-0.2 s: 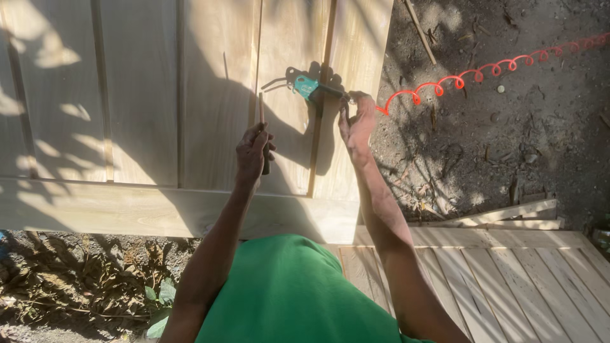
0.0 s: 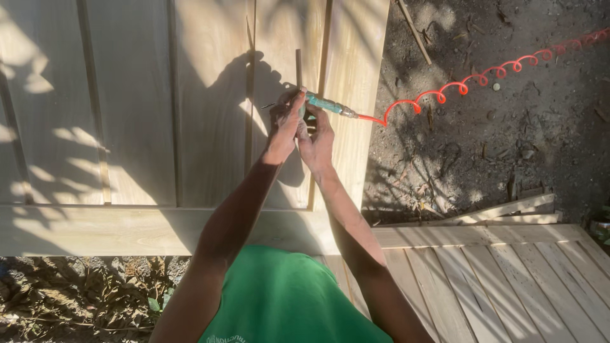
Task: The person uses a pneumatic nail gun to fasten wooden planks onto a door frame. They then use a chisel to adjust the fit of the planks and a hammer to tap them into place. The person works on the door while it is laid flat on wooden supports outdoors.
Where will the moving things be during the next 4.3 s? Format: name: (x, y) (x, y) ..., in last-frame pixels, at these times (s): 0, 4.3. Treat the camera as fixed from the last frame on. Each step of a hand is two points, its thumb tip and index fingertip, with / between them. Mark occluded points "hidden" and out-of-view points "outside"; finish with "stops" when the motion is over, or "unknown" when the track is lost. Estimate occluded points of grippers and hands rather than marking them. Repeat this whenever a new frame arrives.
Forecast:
chisel with dark handle: (300, 91) (366, 35)
left hand: (302, 95)/(303, 91) outside
right hand: (301, 122)/(309, 106) (357, 47)/(366, 45)

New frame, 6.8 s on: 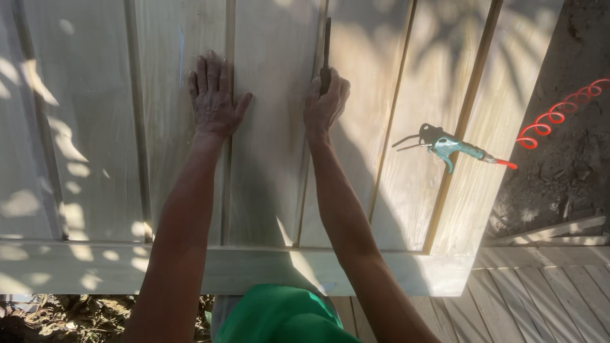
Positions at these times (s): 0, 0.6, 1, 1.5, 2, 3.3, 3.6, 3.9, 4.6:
chisel with dark handle: (326, 67) (322, 16) (320, 23) (327, 15) (326, 90) (235, 63) (233, 53) (230, 50) (226, 45)
left hand: (248, 94)/(216, 58) (224, 59)/(189, 27) (223, 62)/(189, 29) (223, 59)/(188, 26) (224, 61)/(192, 27) (158, 72)/(139, 29) (156, 71)/(140, 32) stops
right hand: (316, 78)/(330, 69) (312, 29)/(328, 12) (311, 29)/(326, 13) (319, 15)/(338, 2) (315, 101)/(330, 91) (234, 75)/(246, 65) (226, 67)/(238, 53) (224, 62)/(234, 45) (218, 53)/(230, 37)

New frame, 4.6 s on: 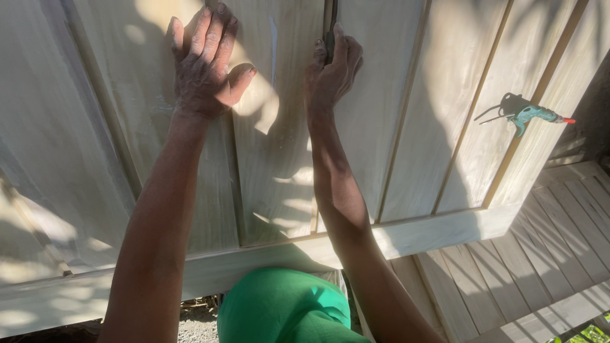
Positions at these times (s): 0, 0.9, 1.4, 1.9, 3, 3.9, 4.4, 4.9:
chisel with dark handle: (331, 34) (328, 32) outside (324, 61) (282, 154) (238, 143) (225, 141) (218, 139)
left hand: (250, 72)/(231, 28) (249, 71)/(230, 27) (251, 67)/(233, 22) (250, 70)/(230, 23) (216, 149)/(173, 122) (122, 148)/(58, 116) (30, 134)/outside (13, 129)/outside
right hand: (319, 44)/(338, 25) (316, 48)/(333, 30) outside (313, 76)/(327, 59) (278, 167)/(289, 150) (232, 155)/(245, 141) (221, 152)/(233, 141) (217, 153)/(226, 140)

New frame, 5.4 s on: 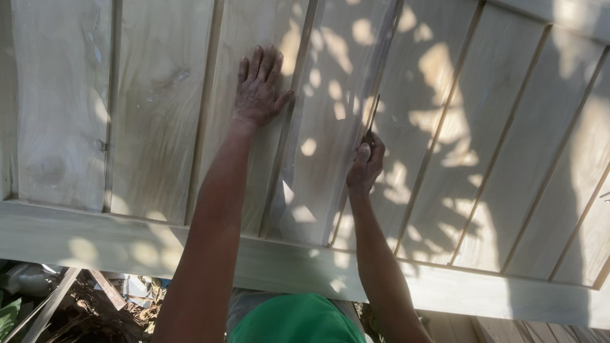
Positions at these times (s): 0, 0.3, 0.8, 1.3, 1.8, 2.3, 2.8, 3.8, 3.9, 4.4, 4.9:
chisel with dark handle: (370, 131) (313, 69) (319, 12) (322, 5) outside (240, 7) outside outside outside outside outside
left hand: (293, 89)/(278, 49) (247, 50)/(230, 4) (247, 46)/outside (247, 49)/(234, 2) (244, 46)/outside (227, 29)/outside (186, 14)/outside (188, 15)/outside (188, 13)/outside (186, 12)/outside (184, 11)/outside
right hand: (366, 146)/(369, 132) (308, 84)/(319, 69) (310, 28)/(322, 10) (313, 16)/outside (311, 6)/outside (238, 18)/(246, 8) outside outside outside outside outside

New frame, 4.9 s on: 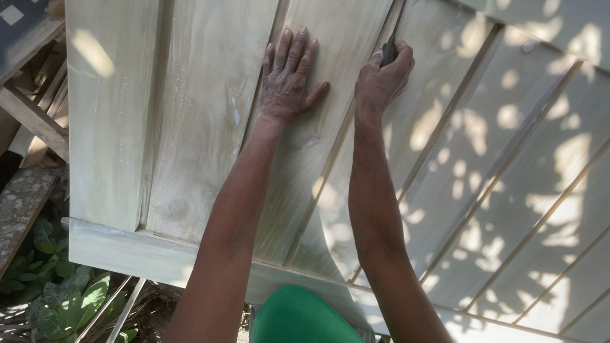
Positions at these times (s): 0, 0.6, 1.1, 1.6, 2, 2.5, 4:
chisel with dark handle: (391, 43) (391, 48) (389, 220) (376, 252) (372, 259) (369, 260) (363, 269)
left hand: (325, 83)/(311, 39) (324, 82)/(302, 35) (277, 194)/(246, 170) (257, 252)/(226, 238) (254, 255)/(227, 242) (263, 263)/(236, 257) (233, 285)/(219, 259)
right hand: (380, 51)/(398, 41) (380, 59)/(402, 49) (379, 231)/(387, 222) (370, 262)/(373, 253) (366, 271)/(371, 259) (363, 272)/(369, 260) (357, 274)/(372, 268)

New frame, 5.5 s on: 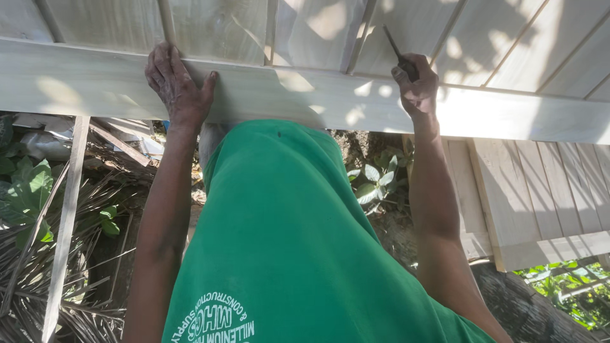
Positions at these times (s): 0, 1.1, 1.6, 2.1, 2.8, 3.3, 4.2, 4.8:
chisel with dark handle: (400, 57) (361, 40) (363, 32) (363, 35) (366, 24) (363, 33) (374, 75) (361, 77)
left hand: (213, 78)/(172, 51) (198, 79)/(125, 40) (200, 79)/(126, 40) (198, 79)/(125, 39) (201, 69)/(122, 34) (201, 70)/(125, 31) (199, 77)/(123, 37) (265, 76)/(251, 40)
right hand: (393, 69)/(401, 60) (385, 32)/(370, 31) (381, 28)/(370, 32) (380, 35)/(367, 37) (386, 13)/(374, 18) (379, 39)/(366, 41) (376, 75)/(383, 74) (370, 88)/(371, 87)

